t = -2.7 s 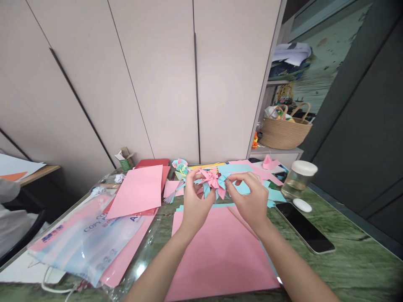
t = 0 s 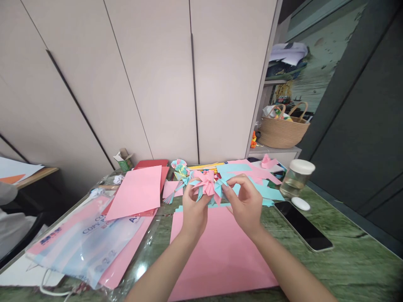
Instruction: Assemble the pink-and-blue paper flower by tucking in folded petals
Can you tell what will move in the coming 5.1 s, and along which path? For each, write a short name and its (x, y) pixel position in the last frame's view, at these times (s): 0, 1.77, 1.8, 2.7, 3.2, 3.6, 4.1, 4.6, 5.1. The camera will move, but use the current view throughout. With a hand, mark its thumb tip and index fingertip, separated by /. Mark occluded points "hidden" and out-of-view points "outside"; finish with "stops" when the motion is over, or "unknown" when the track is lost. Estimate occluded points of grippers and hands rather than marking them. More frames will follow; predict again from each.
right hand: (226, 186)/(227, 187) (226, 188)/(227, 189) (226, 188)/(227, 188) (225, 187)/(225, 188) (225, 184)/(220, 179) (227, 185)/(222, 184) (227, 187)/(223, 187) (226, 187)/(220, 186) (226, 190)/(221, 190)

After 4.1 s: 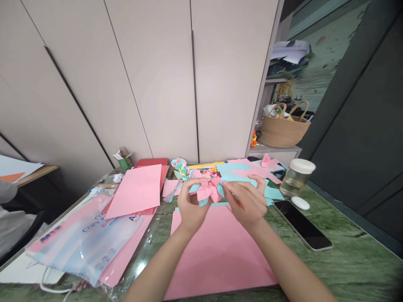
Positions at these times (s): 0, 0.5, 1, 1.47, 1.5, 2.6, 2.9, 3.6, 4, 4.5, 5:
pink-and-blue paper flower: (210, 188) (208, 189) (207, 189) (206, 190) (206, 190) (203, 189) (202, 188) (203, 191) (199, 179) (204, 182) (203, 183)
left hand: (211, 193)/(203, 182) (211, 193)/(202, 184) (212, 193)/(202, 185) (210, 192)/(201, 185) (210, 192)/(201, 185) (209, 192)/(200, 186) (208, 190)/(198, 184) (208, 191)/(200, 186) (204, 183)/(196, 176) (206, 185)/(201, 178) (208, 185)/(207, 181)
right hand: (227, 186)/(223, 186) (227, 186)/(220, 185) (226, 189)/(221, 189) (224, 191)/(219, 190) (224, 190)/(219, 189) (222, 192)/(215, 189) (222, 191)/(214, 183) (219, 194)/(213, 185) (215, 188)/(209, 175) (224, 188)/(220, 180) (223, 191)/(221, 183)

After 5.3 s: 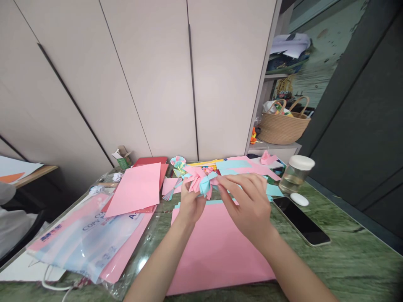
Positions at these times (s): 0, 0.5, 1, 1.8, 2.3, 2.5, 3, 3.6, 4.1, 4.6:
pink-and-blue paper flower: (201, 181) (202, 180) (202, 178) (204, 178) (202, 178) (202, 177) (201, 177) (201, 178) (216, 177) (214, 189)
left hand: (206, 184)/(201, 176) (208, 184)/(200, 177) (204, 179)/(199, 177) (204, 178)/(203, 175) (203, 178)/(198, 174) (204, 178)/(199, 174) (205, 179)/(199, 175) (205, 180)/(200, 176) (207, 183)/(205, 173) (213, 185)/(217, 179)
right hand: (222, 187)/(218, 181) (223, 183)/(215, 180) (219, 181)/(214, 173) (219, 181)/(219, 175) (216, 177)/(215, 175) (218, 178)/(215, 173) (218, 180)/(214, 174) (219, 179)/(213, 173) (228, 169)/(228, 164) (219, 183)/(214, 177)

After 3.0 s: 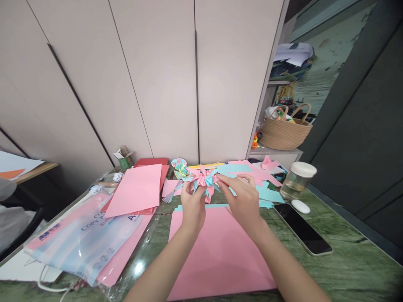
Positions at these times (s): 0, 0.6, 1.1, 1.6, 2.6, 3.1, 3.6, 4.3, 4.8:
pink-and-blue paper flower: (204, 180) (204, 181) (219, 182) (217, 194) (217, 197) (218, 197) (217, 204) (218, 202) (219, 201)
left hand: (207, 183)/(202, 178) (208, 184)/(203, 179) (210, 187)/(208, 177) (216, 190)/(219, 184) (218, 193)/(216, 197) (215, 196)/(216, 202) (216, 202)/(217, 204) (212, 199)/(217, 199) (214, 199)/(217, 199)
right hand: (221, 184)/(217, 178) (222, 183)/(216, 177) (231, 174)/(230, 169) (222, 187)/(217, 181) (222, 193)/(223, 196) (223, 197)/(223, 201) (223, 202)/(222, 206) (225, 197)/(222, 204) (221, 195)/(222, 199)

